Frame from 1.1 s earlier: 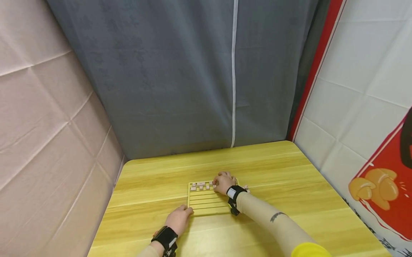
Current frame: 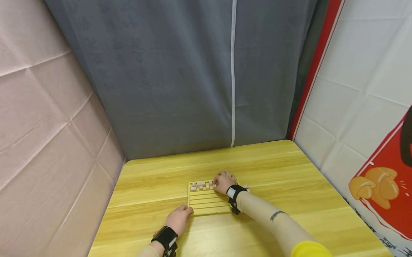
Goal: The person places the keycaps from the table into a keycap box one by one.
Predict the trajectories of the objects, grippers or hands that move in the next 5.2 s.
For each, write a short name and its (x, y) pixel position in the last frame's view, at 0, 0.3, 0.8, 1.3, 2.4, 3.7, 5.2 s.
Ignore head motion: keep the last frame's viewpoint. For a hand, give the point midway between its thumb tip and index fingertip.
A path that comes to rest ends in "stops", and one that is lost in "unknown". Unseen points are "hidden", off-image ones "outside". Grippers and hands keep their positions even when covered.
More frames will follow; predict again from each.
small pink keycap: hidden hidden hidden hidden hidden (245, 186) (225, 182)
right hand: (214, 188) (214, 188) (214, 188) (214, 189) (217, 185) (244, 189) (224, 184)

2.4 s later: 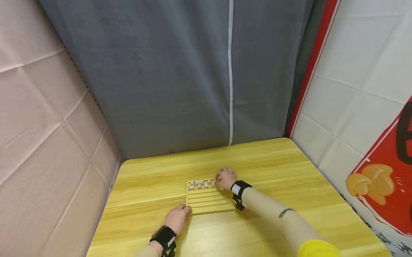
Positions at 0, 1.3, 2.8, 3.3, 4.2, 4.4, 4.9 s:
small pink keycap: hidden (243, 185) (223, 180) (221, 183) stops
right hand: (215, 183) (242, 188) (223, 183) (220, 186) stops

